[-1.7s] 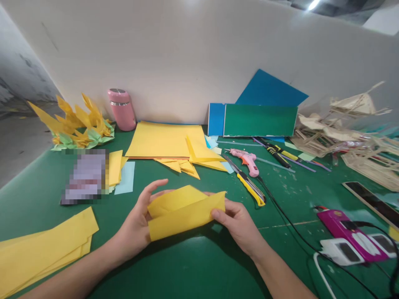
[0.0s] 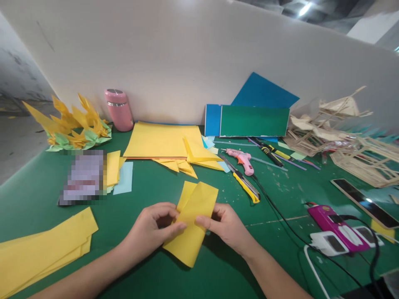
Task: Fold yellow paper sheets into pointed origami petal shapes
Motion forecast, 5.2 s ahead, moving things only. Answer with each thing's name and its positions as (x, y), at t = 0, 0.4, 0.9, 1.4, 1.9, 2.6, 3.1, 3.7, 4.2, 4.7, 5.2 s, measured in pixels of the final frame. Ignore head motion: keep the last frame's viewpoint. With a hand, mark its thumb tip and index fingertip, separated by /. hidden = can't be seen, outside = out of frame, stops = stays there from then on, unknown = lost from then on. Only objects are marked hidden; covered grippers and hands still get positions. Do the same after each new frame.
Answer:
yellow square paper sheet: (191, 223) (189, 214) (189, 218) (189, 220) (191, 228) (193, 229) (192, 229) (188, 224) stops
left hand: (186, 224)/(180, 230) (187, 214)/(172, 208) (185, 217)/(178, 214) (178, 216)/(185, 215) (181, 223)/(190, 212) (182, 220)/(192, 208) (180, 222)/(190, 208) (180, 216)/(186, 206) (180, 219)/(180, 222) (178, 220)/(180, 224) (177, 222)/(179, 230)
right hand: (196, 219)/(187, 214) (190, 211)/(187, 206) (194, 203)/(191, 207) (194, 206)/(191, 204) (203, 201)/(210, 214) (205, 201)/(208, 212) (204, 200)/(211, 210) (191, 231)/(180, 219) (190, 234)/(179, 218) stops

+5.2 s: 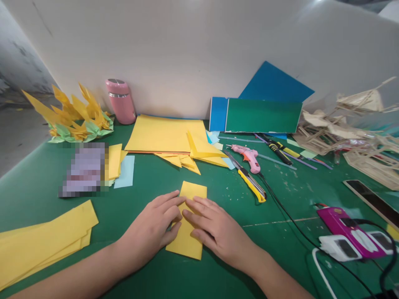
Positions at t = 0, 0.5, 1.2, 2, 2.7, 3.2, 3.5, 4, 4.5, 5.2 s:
yellow square paper sheet: (189, 219) (188, 219) (190, 215) (189, 214) (189, 214) (188, 214) (188, 214) (190, 217) (190, 222) (189, 205)
left hand: (178, 218)/(179, 227) (173, 218)/(181, 220) (184, 237)/(184, 213) (182, 236)/(183, 213) (182, 235)/(183, 214) (181, 234)/(184, 213) (180, 235)/(183, 214) (179, 237)/(187, 206) (180, 211)/(186, 206) (180, 211)/(185, 190)
right hand: (190, 231)/(180, 214) (205, 202)/(193, 193) (203, 208)/(203, 201) (201, 204)/(202, 199) (214, 192)/(203, 189) (212, 195)/(206, 182) (208, 199)/(199, 184) (211, 201)/(199, 197) (208, 210)/(187, 204) (201, 212)/(197, 223)

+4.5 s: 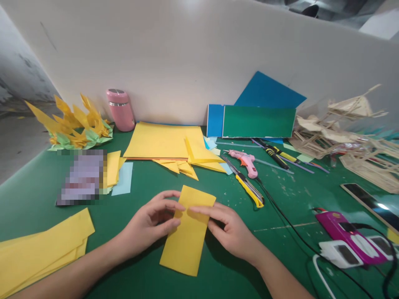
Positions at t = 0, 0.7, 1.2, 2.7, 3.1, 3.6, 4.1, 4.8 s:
yellow square paper sheet: (188, 229) (186, 212) (189, 217) (192, 222) (194, 229) (192, 230) stops
left hand: (178, 218)/(184, 213) (177, 218)/(183, 197) (179, 211)/(175, 219) (186, 214)/(182, 217) (191, 219)/(180, 224) (187, 214)/(181, 219) (187, 214)/(180, 220) (184, 212)/(178, 224)
right hand: (206, 217)/(185, 211) (198, 219)/(195, 230) (197, 218)/(206, 226) (192, 222)/(190, 220) (195, 216)/(200, 224) (193, 216)/(198, 222) (193, 211)/(201, 221) (194, 209)/(196, 221)

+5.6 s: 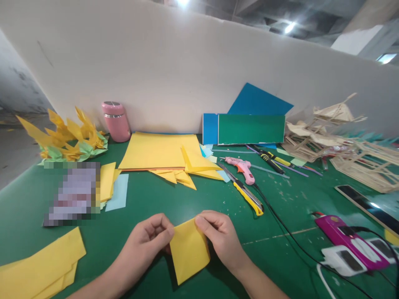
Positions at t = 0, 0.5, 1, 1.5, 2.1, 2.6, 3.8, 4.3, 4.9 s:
yellow square paper sheet: (190, 249) (185, 248) (172, 239) (167, 223) (172, 230) (183, 223) (188, 241) (182, 239) (186, 238)
left hand: (183, 227)/(172, 241) (183, 226)/(170, 241) (174, 216)/(164, 230) (166, 205)/(159, 213) (168, 219)/(173, 207) (180, 230)/(171, 197) (185, 260)/(179, 210) (161, 232)/(167, 200) (159, 260)/(188, 245)
right hand: (196, 216)/(206, 237) (189, 220)/(207, 240) (187, 227)/(198, 248) (183, 236)/(185, 220) (174, 262)/(176, 220) (195, 228)/(184, 210) (194, 225)/(187, 223) (195, 215)/(197, 207) (197, 216)/(199, 192)

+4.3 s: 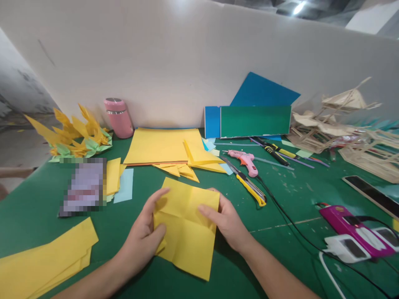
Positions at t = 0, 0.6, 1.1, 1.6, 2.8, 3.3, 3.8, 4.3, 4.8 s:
yellow square paper sheet: (185, 228) (190, 227) (187, 234) (186, 238) stops
left hand: (165, 222)/(170, 192) (165, 247)/(191, 233) (181, 241)/(190, 238) (180, 240)/(186, 217) (180, 239)/(188, 209) (181, 238)/(188, 209) (179, 238)/(187, 209) (179, 240)/(187, 216) (178, 240)/(184, 225)
right hand: (197, 205)/(199, 199) (200, 206)/(202, 184) (206, 203)/(204, 183) (200, 211)/(188, 212) (203, 228)/(184, 225) (202, 228)/(183, 224) (200, 229)/(182, 224) (201, 228)/(184, 228) (185, 222)/(181, 202)

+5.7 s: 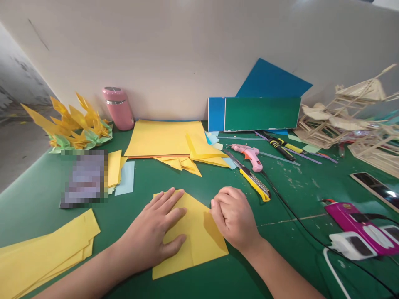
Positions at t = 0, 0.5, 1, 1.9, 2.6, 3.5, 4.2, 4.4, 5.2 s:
left hand: (180, 233)/(186, 215) (172, 212)/(172, 202) (163, 198)/(154, 182) (175, 214)/(188, 217) (176, 217)/(188, 224) (176, 218)/(188, 226) (175, 217)/(182, 223) (172, 207)/(180, 211) (172, 212)/(177, 214)
right hand: (213, 199)/(211, 216) (195, 216)/(183, 212) (193, 217)/(182, 209) (193, 217)/(182, 210) (194, 218)/(182, 212) (193, 222)/(184, 217) (189, 225)/(179, 214) stops

